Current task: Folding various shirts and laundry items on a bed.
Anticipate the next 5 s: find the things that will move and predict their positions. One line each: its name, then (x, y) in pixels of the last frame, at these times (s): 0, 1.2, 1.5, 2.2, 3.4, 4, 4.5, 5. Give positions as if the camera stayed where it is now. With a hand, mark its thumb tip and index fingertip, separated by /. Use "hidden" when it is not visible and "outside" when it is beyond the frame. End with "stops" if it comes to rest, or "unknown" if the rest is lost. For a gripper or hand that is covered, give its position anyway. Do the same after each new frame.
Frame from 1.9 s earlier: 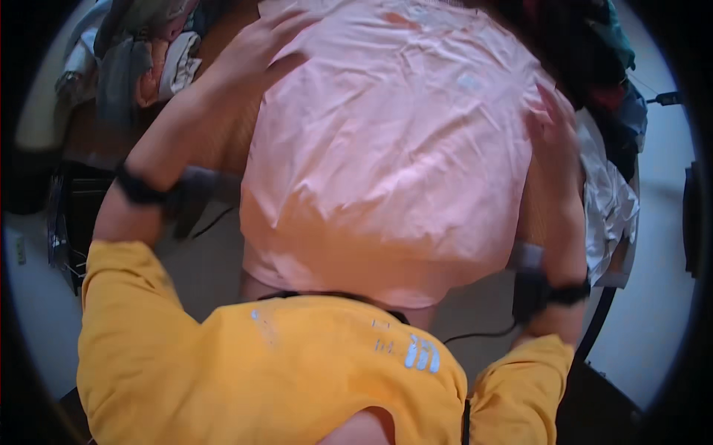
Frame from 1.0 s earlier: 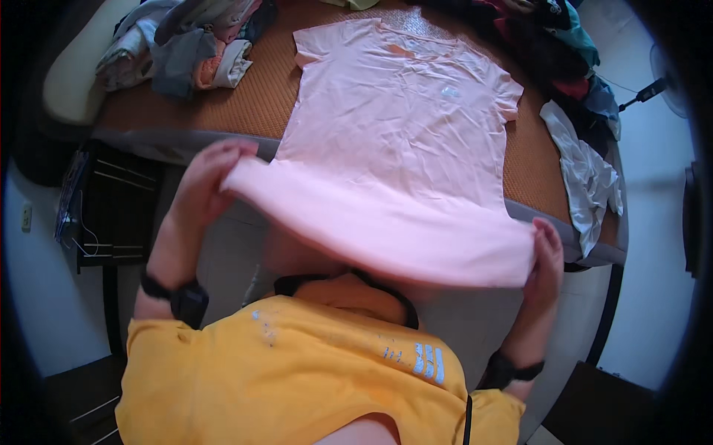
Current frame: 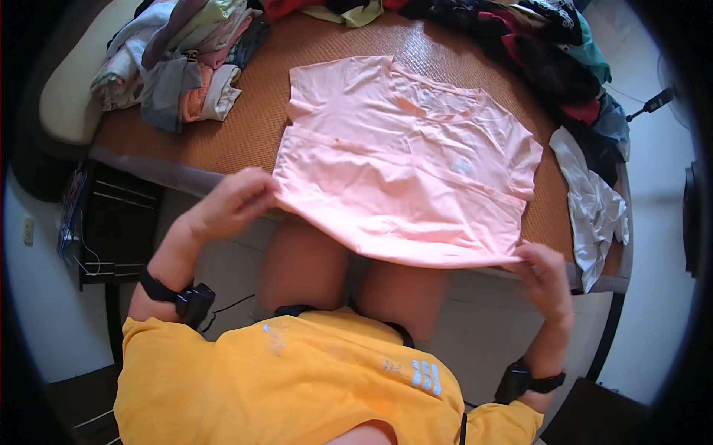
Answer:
pink T-shirt: (407, 167) (426, 125) (431, 132) (481, 146) (479, 153) (535, 175) (528, 181) (535, 170)
left hand: (273, 192)/(274, 186) (349, 89)/(324, 65) (328, 95)/(307, 89) (432, 121)/(426, 98) (426, 103)/(410, 72) (477, 130)/(477, 122) (507, 173)/(501, 134) (486, 118)/(463, 92)
right hand: (520, 255)/(520, 250) (498, 131)/(520, 117) (378, 86)/(397, 74) (462, 151)/(468, 121) (476, 136)/(495, 117) (502, 125)/(464, 118) (512, 172)/(545, 151) (538, 154)/(552, 132)

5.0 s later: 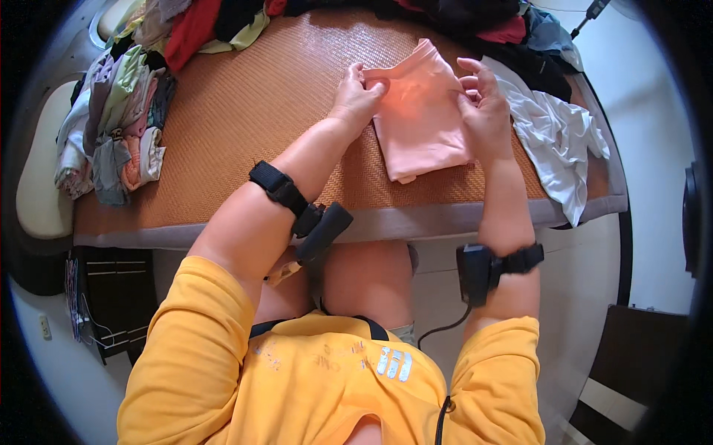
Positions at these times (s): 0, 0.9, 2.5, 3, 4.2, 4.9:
pink T-shirt: (421, 113) (304, 94) (100, 179) (104, 166) stops
white T-shirt with RUN print: (554, 136) (554, 136) (554, 136) (458, 113) (279, 106) (327, 137)
left hand: (386, 80)/(358, 64) (276, 85)/(274, 63) (128, 147)/(117, 139) (319, 62)/(330, 82) (238, 61)/(245, 55) (314, 231)/(323, 193)
right hand: (453, 93)/(459, 64) (322, 126)/(346, 86) (389, 94)/(400, 50) (367, 98)/(371, 86) (462, 10)/(448, 11) (494, 90)/(498, 57)

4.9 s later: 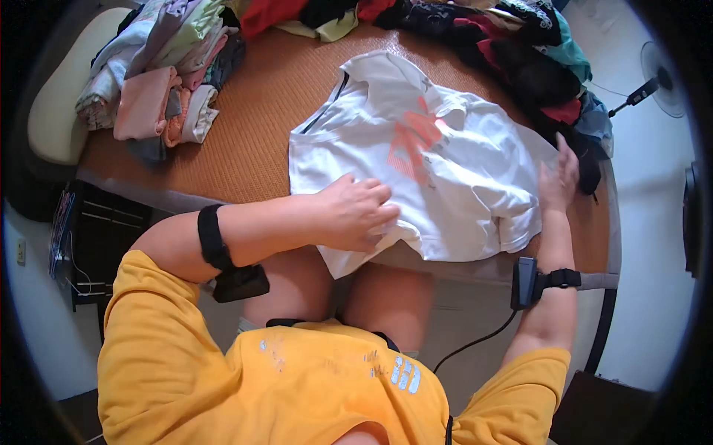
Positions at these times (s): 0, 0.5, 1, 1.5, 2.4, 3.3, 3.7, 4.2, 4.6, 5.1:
white T-shirt with RUN print: (418, 167) (349, 173) (362, 165) (375, 168) (379, 136) (335, 181) (334, 184) (346, 189) (348, 207) (368, 163)
left hand: (367, 247)/(385, 214) (259, 76)/(265, 67) (311, 100)/(305, 76) (323, 57)/(309, 37) (293, 210)/(305, 162) (247, 234)/(266, 212) (256, 225)/(268, 205) (255, 223)/(263, 212) (248, 265)/(249, 259) (266, 139)/(271, 137)
right hand: (543, 164)/(557, 138) (418, 136)/(431, 114) (468, 107)/(468, 110) (451, 93)/(459, 75) (442, 204)/(446, 171) (452, 270)/(443, 230) (465, 255)/(448, 239) (490, 275)/(486, 264) (498, 290)/(494, 283) (506, 200)/(495, 201)

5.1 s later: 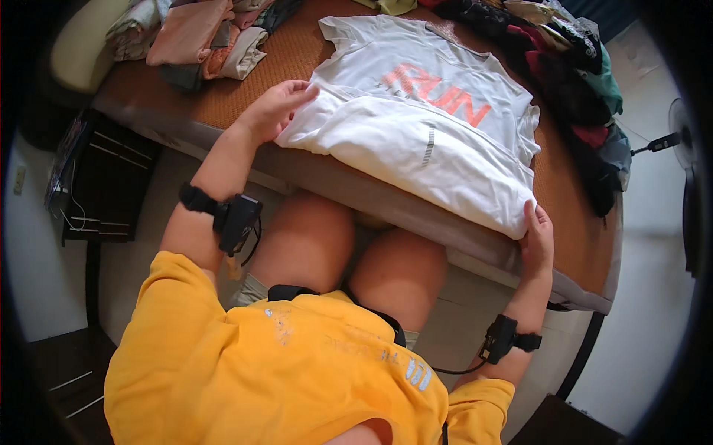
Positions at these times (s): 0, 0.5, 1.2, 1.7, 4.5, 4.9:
white T-shirt with RUN print: (423, 128) (408, 135) (406, 151) (399, 153) (425, 186) (412, 167)
left hand: (314, 88)/(316, 90) (278, 99)/(273, 108) (314, 119)/(316, 110) (267, 76)/(273, 86) (268, 115)/(271, 110) (331, 71)/(309, 41)
right hand: (531, 200)/(519, 200) (538, 206)/(538, 206) (508, 193)/(515, 178) (515, 198)/(523, 191) (552, 250)/(548, 247) (531, 188)/(553, 184)

